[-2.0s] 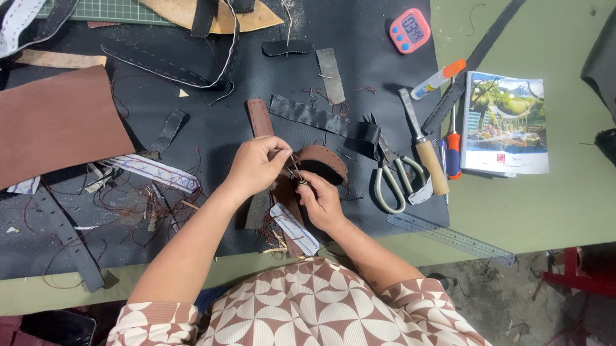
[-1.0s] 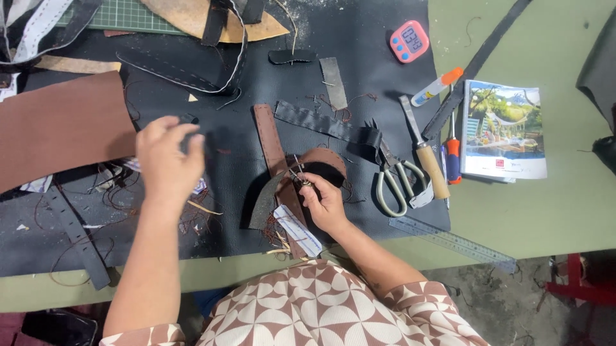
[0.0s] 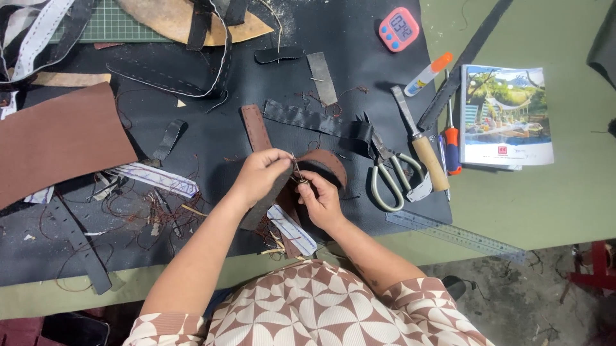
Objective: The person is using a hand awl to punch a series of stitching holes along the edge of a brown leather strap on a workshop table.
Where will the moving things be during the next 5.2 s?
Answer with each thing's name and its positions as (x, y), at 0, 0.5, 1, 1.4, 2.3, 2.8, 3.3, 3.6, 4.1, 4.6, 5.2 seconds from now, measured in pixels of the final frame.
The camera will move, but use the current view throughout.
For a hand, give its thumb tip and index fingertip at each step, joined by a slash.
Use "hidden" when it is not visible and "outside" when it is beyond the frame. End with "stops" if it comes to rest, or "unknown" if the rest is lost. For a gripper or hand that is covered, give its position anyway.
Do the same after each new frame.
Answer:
wooden-handled awl: (300, 179) (299, 180) (300, 178) (302, 178) (295, 177) (292, 180) (291, 183) (292, 182) (289, 184) (300, 181) (301, 192)
brown leather strap with dark backing: (292, 167) (289, 165) (288, 166) (289, 163) (288, 159) (282, 163) (282, 165) (282, 164) (278, 164) (283, 165) (276, 166)
left hand: (287, 160)/(294, 159) (285, 151)/(291, 151) (281, 156)/(285, 155) (271, 161)/(272, 149) (286, 162)/(283, 149) (280, 164)/(278, 156) (276, 164)/(277, 162) (276, 162)/(278, 161) (270, 156)/(273, 160) (278, 158)/(283, 162) (273, 158)/(278, 161)
right hand: (302, 182)/(296, 174) (301, 183)/(295, 174) (302, 182)/(295, 174) (303, 181)/(296, 173) (298, 179)/(290, 172) (295, 184)/(288, 176) (294, 186)/(288, 177) (293, 185)/(288, 176) (289, 187)/(282, 173) (301, 188)/(299, 172) (304, 187)/(288, 179)

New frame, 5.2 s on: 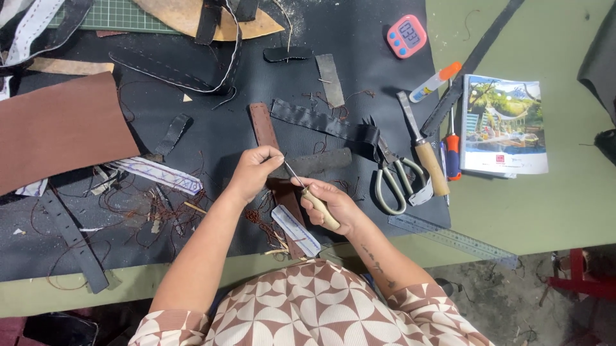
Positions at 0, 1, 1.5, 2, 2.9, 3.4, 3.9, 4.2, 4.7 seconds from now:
wooden-handled awl: (307, 193) (299, 190) (305, 189) (303, 192) (302, 188) (302, 187) (301, 178) (379, 158) (334, 174)
right hand: (310, 189)/(294, 180) (304, 193)/(295, 176) (306, 192)/(297, 176) (305, 194)/(296, 182) (302, 190)/(293, 182) (302, 188)/(292, 181) (301, 175)/(293, 171) (391, 142)/(381, 132) (331, 171)/(328, 160)

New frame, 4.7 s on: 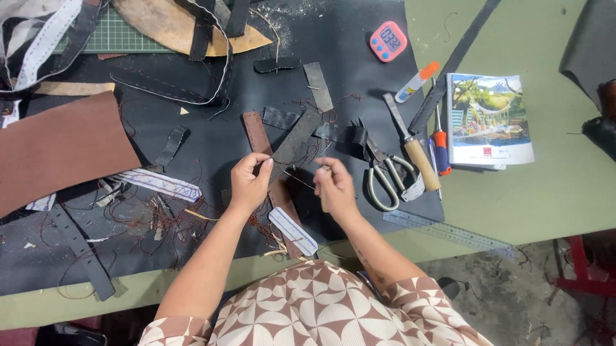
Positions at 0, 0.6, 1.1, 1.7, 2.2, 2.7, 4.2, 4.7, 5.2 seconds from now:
wooden-handled awl: (324, 173) (309, 171) (290, 177) (339, 168) (361, 158) (294, 190) stops
brown leather strap with dark backing: (274, 161) (288, 179) (278, 179) (274, 168) stops
left hand: (271, 160)/(273, 160) (279, 195)/(290, 177) (268, 177)/(275, 171) (266, 172)/(270, 161) stops
right hand: (322, 171)/(318, 160) (294, 176)/(290, 158) (281, 175)/(271, 163) (335, 157)/(327, 144) (365, 147)/(356, 138) (293, 192)/(286, 175) stops

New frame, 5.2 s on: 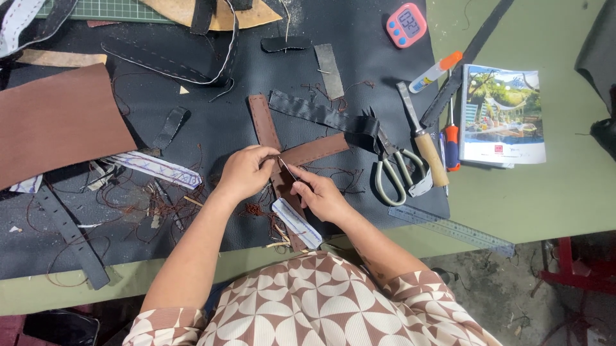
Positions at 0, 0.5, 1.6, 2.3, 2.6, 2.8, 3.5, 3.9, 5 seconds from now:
left hand: (271, 160)/(278, 152) (272, 159)/(278, 151) (269, 162)/(275, 155) (268, 160)/(272, 151) (268, 156)/(272, 145) (268, 157)/(272, 146) (271, 157)/(276, 150) (273, 155)/(277, 153) (274, 161)/(276, 164)
right hand: (298, 183)/(289, 167) (298, 183)/(289, 167) (292, 180)/(284, 166) (291, 177)/(282, 163) (292, 170)/(280, 161) (294, 174)/(286, 169) (295, 178)/(286, 166) (292, 181)/(293, 178) (297, 198)/(294, 180)

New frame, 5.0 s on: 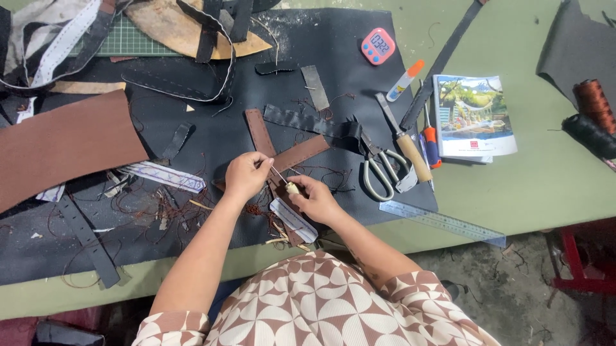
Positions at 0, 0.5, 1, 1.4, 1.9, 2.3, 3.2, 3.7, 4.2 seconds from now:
right hand: (293, 197)/(289, 181) (298, 190)/(294, 175) (299, 191)/(294, 176) (299, 191)/(294, 177) (297, 187)/(291, 173) (296, 187)/(289, 174) (294, 187)/(286, 173) (285, 185)/(277, 170) (281, 186)/(276, 171)

